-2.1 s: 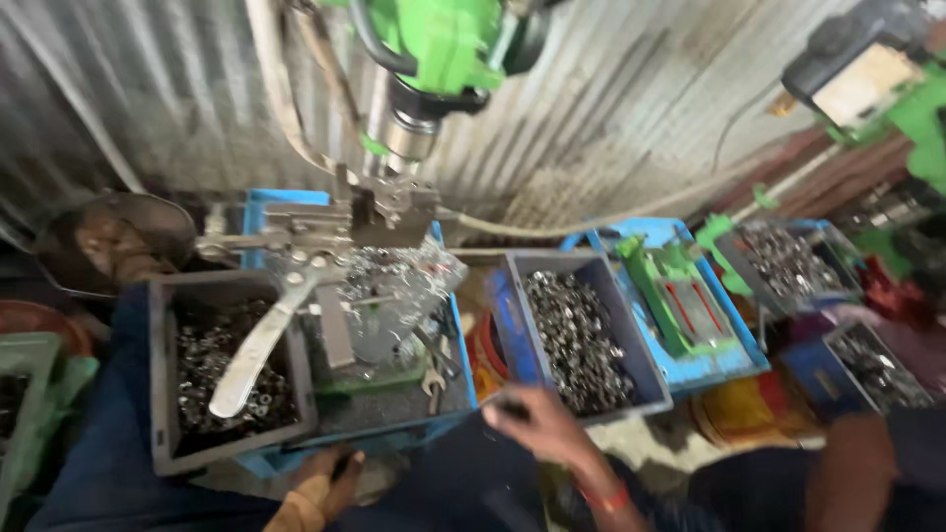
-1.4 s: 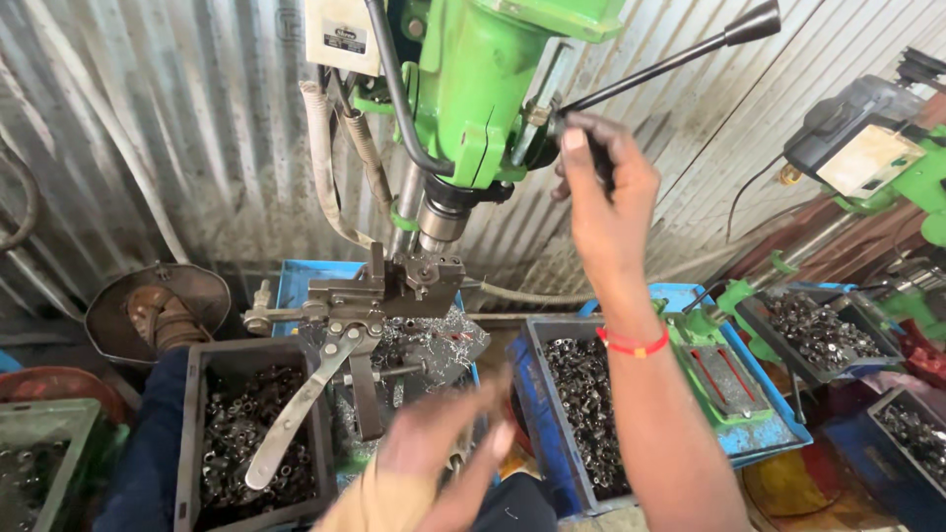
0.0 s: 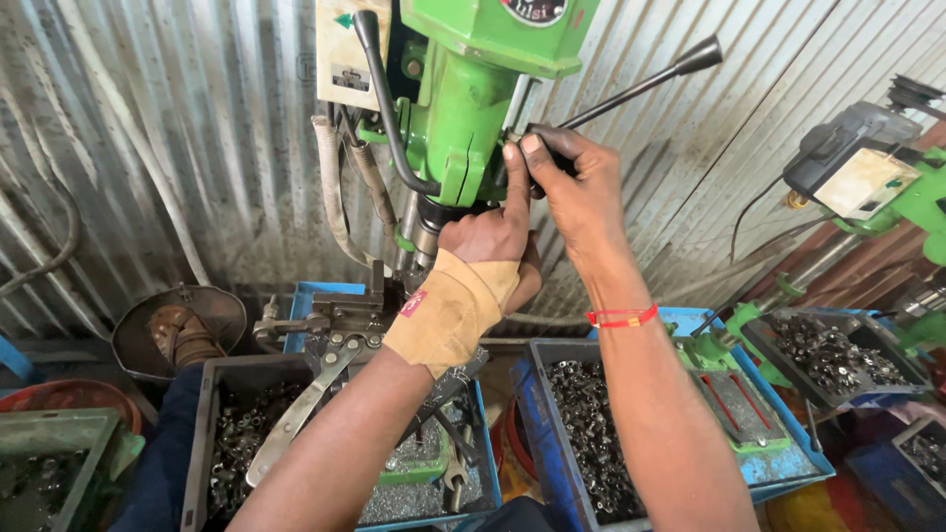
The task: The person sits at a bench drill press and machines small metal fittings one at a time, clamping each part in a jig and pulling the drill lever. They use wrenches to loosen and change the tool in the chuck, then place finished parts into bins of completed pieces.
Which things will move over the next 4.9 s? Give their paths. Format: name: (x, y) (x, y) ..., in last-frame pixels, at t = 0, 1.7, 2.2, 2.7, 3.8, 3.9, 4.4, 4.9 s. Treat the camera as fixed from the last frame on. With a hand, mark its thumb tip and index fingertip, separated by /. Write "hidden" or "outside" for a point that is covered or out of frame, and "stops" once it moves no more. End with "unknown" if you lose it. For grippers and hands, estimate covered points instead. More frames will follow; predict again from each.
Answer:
silver jig clamp lever: (296, 417) (296, 417) (296, 417) (296, 417) (296, 417) (296, 417) (296, 417) (318, 399)
small metal fitting: hidden hidden hidden hidden hidden (441, 314) (422, 308) (422, 311)
right hand: (523, 141)/(517, 136) outside unknown

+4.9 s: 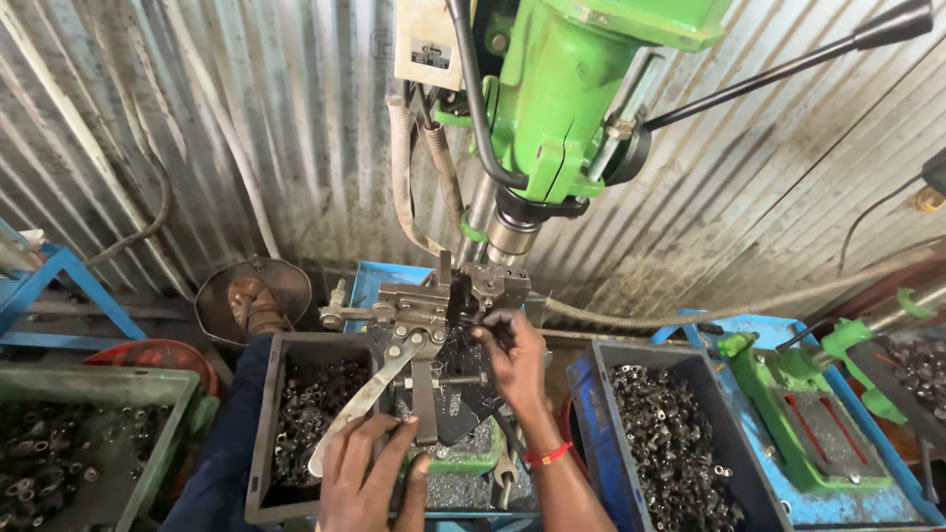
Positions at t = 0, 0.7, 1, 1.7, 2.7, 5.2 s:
black drill press feed lever: (761, 80) (761, 80) (768, 87) (784, 186) (776, 225) hidden
silver jig clamp lever: (362, 402) (368, 339) (380, 343) (382, 345) (379, 347) hidden
left hand: (422, 459)/(411, 422) (386, 339)/(374, 310) (376, 302)/(357, 300) (380, 303)/(356, 304) (384, 306)/(358, 307) (432, 440)/(404, 397)
right hand: (474, 328)/(482, 319) (553, 280)/(564, 285) (691, 85)/(651, 72) outside/(885, 213) (924, 289)/(823, 305) outside

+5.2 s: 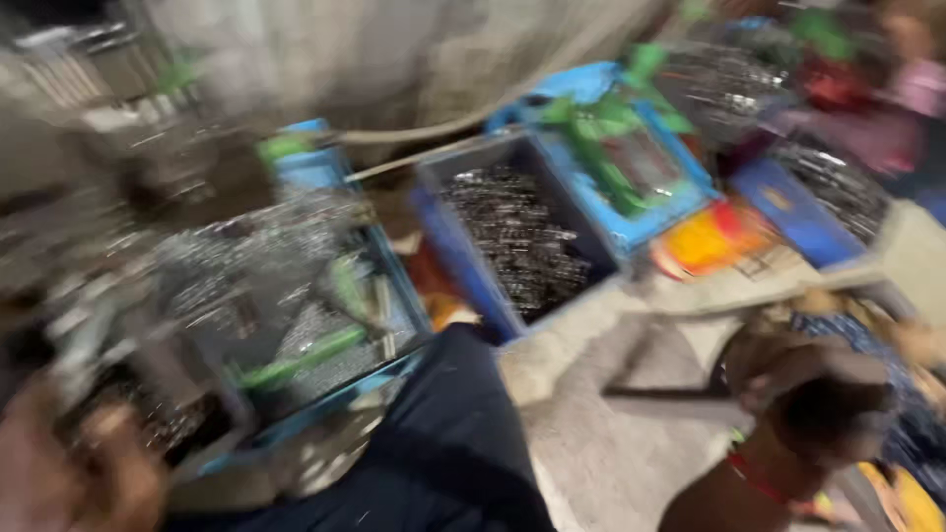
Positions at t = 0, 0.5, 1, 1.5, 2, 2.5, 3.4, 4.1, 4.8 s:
silver jig clamp lever: hidden (90, 371) (83, 360) (103, 356) (56, 297) (60, 290) (82, 286) (89, 294) (129, 367)
small metal fitting: hidden (387, 256) (258, 215) (230, 182) hidden hidden hidden hidden (306, 199)
left hand: (134, 389)/(61, 358) (129, 404)/(54, 381) (128, 391)/(51, 365) (147, 380)/(74, 360) outside outside (17, 228)/outside (16, 277)/outside (159, 409)/(93, 379)
right hand: (884, 434)/(756, 376) (366, 260)/(368, 249) (250, 228)/(255, 208) (231, 193)/(240, 167) outside outside outside outside (318, 175)/(303, 188)

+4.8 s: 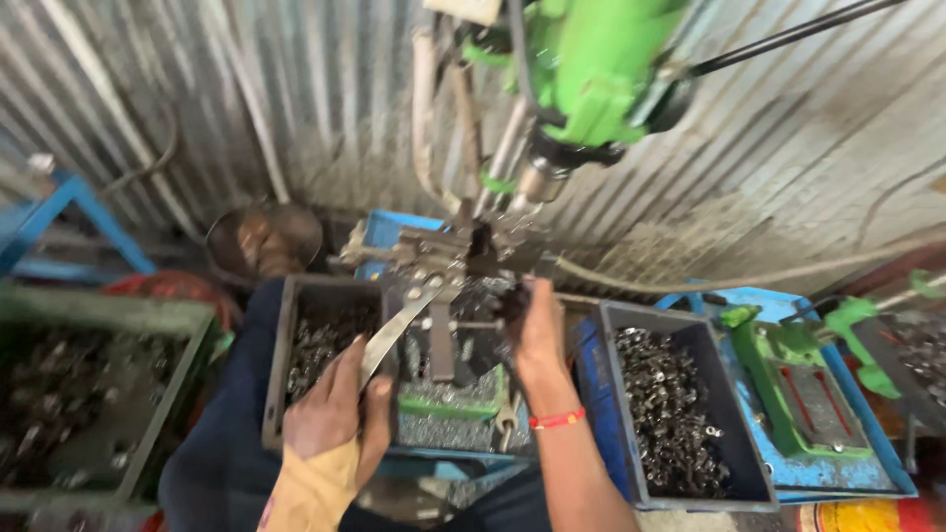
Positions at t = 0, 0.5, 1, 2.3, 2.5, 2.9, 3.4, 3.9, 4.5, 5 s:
black drill press feed lever: (791, 35) (791, 35) (791, 35) (791, 35) (692, 114) (609, 179) (686, 159) (686, 152) (690, 165) (694, 166)
silver jig clamp lever: (381, 343) (381, 339) hidden hidden hidden (420, 345) stops
silver double open-ended wrench: hidden hidden outside (633, 503) (628, 494) (940, 253) (806, 251) (822, 266) (889, 285) (892, 285)
small metal fitting: (517, 293) (394, 425) (512, 494) hidden hidden hidden hidden hidden hidden hidden
left hand: (380, 381)/(359, 338) (373, 390)/(357, 338) (448, 503)/(440, 447) (840, 299)/(869, 189) unknown
right hand: (536, 280)/(518, 284) (402, 439)/(401, 424) (509, 506)/(504, 496) (748, 501)/(740, 495) (595, 451)/(583, 456) outside/(906, 188) (852, 193)/(777, 227) (799, 258)/(771, 246) outside/(924, 262) outside/(930, 257)

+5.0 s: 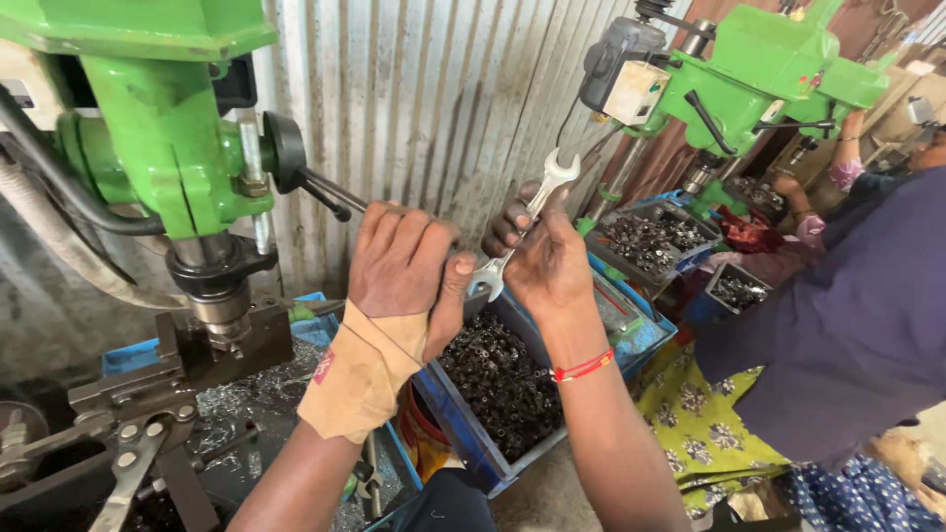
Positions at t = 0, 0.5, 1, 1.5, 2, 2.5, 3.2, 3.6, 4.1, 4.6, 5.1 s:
black drill press feed lever: (337, 192) (340, 187) (338, 187) (344, 186) (351, 187) (357, 190) (384, 191) (391, 189) (397, 186) (391, 191) (392, 183)
silver double open-ended wrench: (525, 225) (498, 43) (363, 96) (379, 109) (399, 130) (428, 154) (429, 177) (424, 180) (410, 185) stops
steel depth-stop nut: (253, 185) (253, 185) (253, 185) (235, 178) (253, 179) (270, 176) (242, 191) (249, 189) (237, 187) (240, 189) (256, 186)
left hand: (468, 259)/(453, 245) (478, 246)/(454, 246) (484, 247)/(460, 244) (492, 249)/(464, 239) (499, 248)/(468, 241) (488, 243)/(473, 235) (496, 253)/(483, 216) (502, 255)/(490, 208) (473, 223)/(501, 182) (459, 222)/(494, 193) (497, 262)/(488, 206)
right hand: (565, 191)/(531, 195) (501, 21)/(534, 4) (361, 68)/(409, 26) (370, 78)/(412, 43) (398, 111)/(442, 126) (420, 143)/(454, 171) (467, 200)/(431, 169) (450, 205)/(420, 171) (425, 211)/(400, 180) stops

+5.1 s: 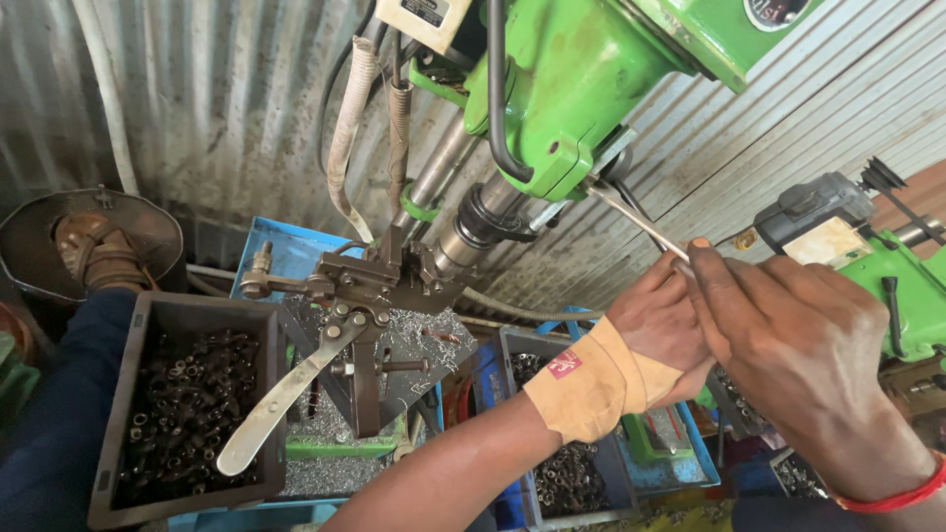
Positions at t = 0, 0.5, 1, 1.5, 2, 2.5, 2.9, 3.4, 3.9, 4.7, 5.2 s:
black drill press feed lever: (650, 229) (641, 228) (631, 226) (629, 219) (640, 229) (642, 229) (639, 228) (646, 236) (665, 201) (701, 136) (701, 136)
silver double open-ended wrench: (668, 244) (654, 244) (657, 252) (646, 245) (650, 252) (660, 253) (651, 249) (680, 352) (698, 419) (685, 222) (656, 204)
steel depth-stop nut: (590, 180) (595, 179) (591, 184) (591, 188) (599, 187) (603, 190) (602, 188) (591, 189) (592, 174) (593, 149) (591, 146)
left hand: (706, 354)/(731, 298) (688, 376)/(717, 304) (680, 366)/(711, 304) (685, 382)/(719, 311) (697, 368)/(718, 302) (682, 373)/(707, 316) (694, 383)/(723, 319) (691, 359)/(745, 306) (825, 190)/(876, 92) (612, 225)/(599, 147) (608, 173)/(608, 157)
right hand: (705, 284)/(704, 244) (694, 309)/(690, 262) (682, 308)/(690, 267) (678, 318)/(670, 247) (683, 324)/(676, 248) (690, 323)/(685, 249) (683, 320)/(672, 246) (862, 378)/(856, 371) (709, 447)/(711, 433) (704, 246)/(683, 219) (680, 227)/(657, 203)

